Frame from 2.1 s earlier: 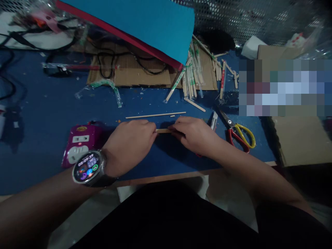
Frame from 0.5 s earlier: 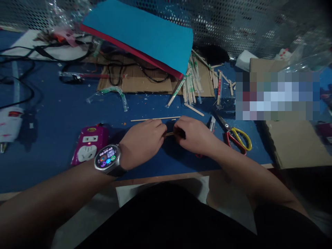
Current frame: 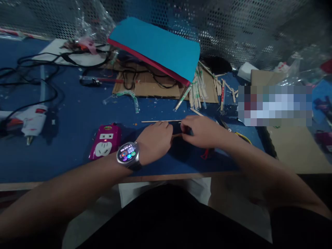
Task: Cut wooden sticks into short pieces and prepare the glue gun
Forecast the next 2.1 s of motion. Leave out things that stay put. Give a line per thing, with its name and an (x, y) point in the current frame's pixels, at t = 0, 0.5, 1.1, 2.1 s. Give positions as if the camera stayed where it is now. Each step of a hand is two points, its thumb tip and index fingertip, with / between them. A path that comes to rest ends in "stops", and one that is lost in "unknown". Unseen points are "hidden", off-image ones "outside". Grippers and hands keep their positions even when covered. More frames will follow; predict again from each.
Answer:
blue and red paper sheets: (157, 48) (158, 33) (159, 13) outside
clear bag of colorful craft supplies: hidden (154, 37) (163, 37) (172, 26)

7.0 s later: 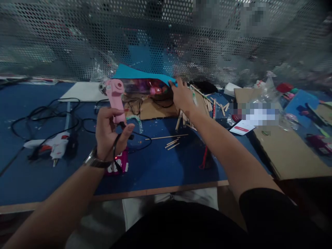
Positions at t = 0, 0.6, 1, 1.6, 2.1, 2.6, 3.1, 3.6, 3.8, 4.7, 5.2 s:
blue and red paper sheets: (144, 74) (153, 80) stops
clear bag of colorful craft supplies: (150, 88) (152, 95) stops
pink glue gun: (116, 97) (120, 98) (150, 96) (162, 102) (171, 110) (192, 121) (194, 127) (194, 128) (194, 126) (157, 115) (156, 116)
bunch of wrapped wooden chopsticks: (185, 118) (185, 118) (197, 107) (209, 98) (210, 102) (210, 102) (210, 102) (210, 102) (210, 102) (210, 102) (202, 99)
left hand: (137, 126)/(123, 112) (142, 133)/(126, 115) (163, 133)/(152, 112) (171, 131)/(165, 118) (174, 137)/(170, 127) (179, 154)/(191, 142) (165, 142)/(165, 143) (142, 119)/(145, 113) (131, 113)/(131, 100) (175, 126)/(175, 132) (171, 127)/(173, 131)
right hand: (176, 90)/(170, 82) (179, 105)/(179, 92) (188, 115)/(189, 109) (196, 109)/(198, 102) (171, 113)/(163, 118) (191, 123)/(180, 125) (189, 130)/(185, 125) (185, 137)/(183, 126) (181, 143)/(182, 136) (175, 127)/(173, 121) (201, 103)/(204, 99)

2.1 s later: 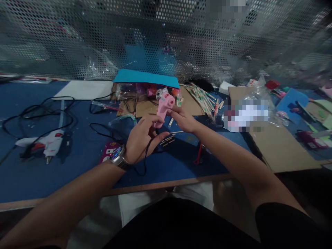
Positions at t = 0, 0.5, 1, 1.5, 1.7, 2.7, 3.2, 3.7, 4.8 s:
pink glue gun: (164, 106) (185, 116) (188, 122) (188, 124) (188, 122) (151, 111) (149, 111) (150, 111) (150, 109)
bunch of wrapped wooden chopsticks: (203, 98) (203, 98) (203, 98) (203, 98) (203, 98) (203, 98) (197, 96) (196, 97) (193, 97)
left hand: (168, 132)/(163, 122) (173, 149)/(184, 137) (160, 138)/(160, 140) (136, 116)/(140, 110) (125, 110)/(125, 97) (168, 121)/(169, 128) (164, 122)/(167, 127) (164, 122)/(167, 127) (162, 122)/(164, 125)
right hand: (165, 109)/(158, 114) (183, 118)/(174, 120) (182, 126)/(179, 121) (179, 133)/(177, 122) (175, 139)/(176, 132) (169, 123)/(168, 118) (196, 101)/(199, 97) (197, 100)/(200, 97) unknown

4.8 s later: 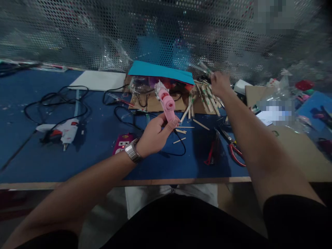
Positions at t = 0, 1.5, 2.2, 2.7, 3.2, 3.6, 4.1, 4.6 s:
pink glue gun: (167, 104) (174, 107) (179, 117) (177, 116) (177, 114) (184, 117) (182, 118) (178, 115)
long translucent glue stick: hidden (210, 91) (245, 137) (244, 140) (234, 142) (227, 144) (220, 144) (244, 131)
left hand: (179, 118)/(179, 122) (186, 127)/(175, 129) (182, 128)/(177, 123) (181, 126)/(175, 121) (180, 124)/(175, 120) (186, 129)/(180, 123) (187, 130)/(178, 121) (182, 122)/(178, 122)

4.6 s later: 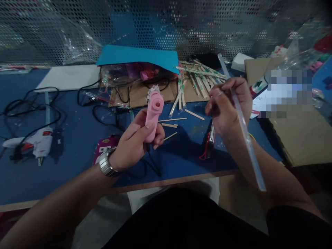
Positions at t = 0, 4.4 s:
long translucent glue stick: (242, 121) (243, 141)
right hand: (212, 90)/(225, 91) (190, 133)/(189, 129)

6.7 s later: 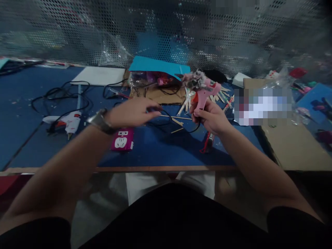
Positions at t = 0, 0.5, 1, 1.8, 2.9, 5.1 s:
pink glue gun: (204, 92) (211, 96) (205, 98) (202, 100) (285, 87) (266, 93)
left hand: (162, 116)/(163, 110) (138, 105)/(134, 101) (115, 127)/(118, 126) (120, 131)/(123, 128) unknown
right hand: (191, 112)/(190, 106) (198, 115)/(198, 107) (194, 118)/(195, 111) (192, 119)/(192, 112) (252, 105)/(246, 95) (241, 123)/(249, 109)

